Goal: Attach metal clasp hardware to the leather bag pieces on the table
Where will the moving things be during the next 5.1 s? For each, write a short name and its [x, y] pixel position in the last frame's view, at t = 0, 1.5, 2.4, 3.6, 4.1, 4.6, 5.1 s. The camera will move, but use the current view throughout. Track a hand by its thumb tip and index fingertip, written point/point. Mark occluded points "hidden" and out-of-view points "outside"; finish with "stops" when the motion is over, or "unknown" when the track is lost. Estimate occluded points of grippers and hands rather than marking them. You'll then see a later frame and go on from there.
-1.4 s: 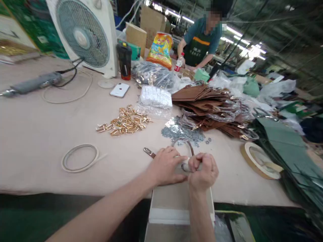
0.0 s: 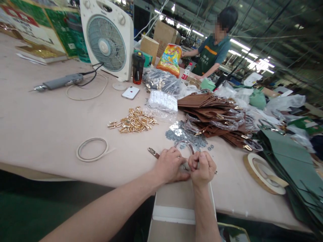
small white hand tool: [186, 166] [200, 189] [173, 175] [176, 168] [173, 163] [172, 167] [168, 171]
beige leather bag panel: [177, 200] [186, 207] [182, 202] [184, 197] [188, 201] [189, 203] [186, 205]
left hand: [191, 177]/[185, 165] [175, 163]/[181, 150] [167, 167]/[174, 158] [175, 183]/[174, 161] [176, 178]/[174, 163] [173, 176]/[174, 164] [173, 178]/[173, 166]
right hand: [203, 154]/[197, 163] [219, 183]/[210, 187] [193, 168]/[182, 177] [197, 155]/[190, 161] [187, 142]/[180, 150] [185, 148]/[178, 156] [181, 151]/[179, 164]

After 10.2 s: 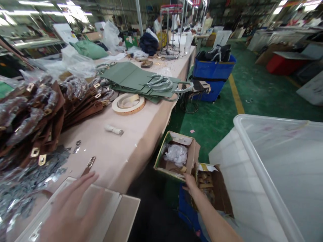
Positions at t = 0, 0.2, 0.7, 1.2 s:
small open cardboard box: [177, 156] [178, 157] [192, 149] [178, 156]
right hand: [182, 171]/[184, 173] [184, 173]/[185, 172] [196, 173]/[196, 169] [190, 176]/[189, 170]

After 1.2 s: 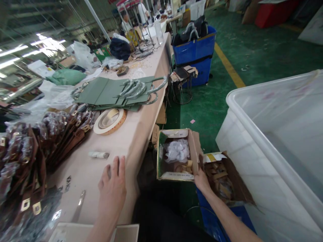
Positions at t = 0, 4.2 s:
small open cardboard box: [179, 155] [157, 170]
large tan tape roll: [110, 121] [175, 172]
left hand: [116, 181]/[123, 158] [192, 198]/[183, 189]

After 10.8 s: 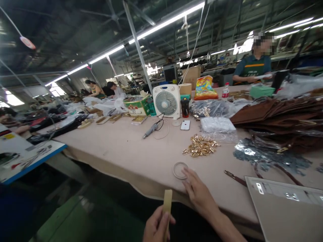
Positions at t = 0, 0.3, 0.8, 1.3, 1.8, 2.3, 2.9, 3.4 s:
thin white tape ring: [181, 171] [190, 172] [207, 172] stops
strip of tan tape: [167, 204] [168, 204] [199, 201] [215, 203] [225, 213] [223, 212] [224, 216] [226, 216]
left hand: [169, 211]/[173, 219] [169, 209]/[174, 213] [197, 212]/[203, 206] [212, 210]/[219, 198] [218, 215]/[227, 208] [216, 216]/[223, 207] [216, 226]/[226, 211] [219, 222]/[228, 209]
right hand: [185, 182]/[181, 173] [195, 182]/[189, 181] [211, 206]/[206, 190] [231, 212]/[225, 210] [230, 214]/[225, 229] [225, 215]/[223, 230] [228, 218]/[226, 233] [227, 217]/[229, 233]

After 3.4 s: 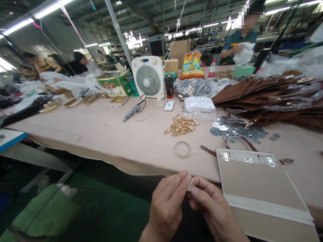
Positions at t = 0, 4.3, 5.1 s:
strip of tan tape: [190, 185] [120, 197] [160, 195]
left hand: [184, 191]/[192, 179] [110, 192]/[122, 181] [156, 201]/[163, 198]
right hand: [190, 186]/[192, 198] [143, 216]/[136, 201] [161, 206]/[162, 191]

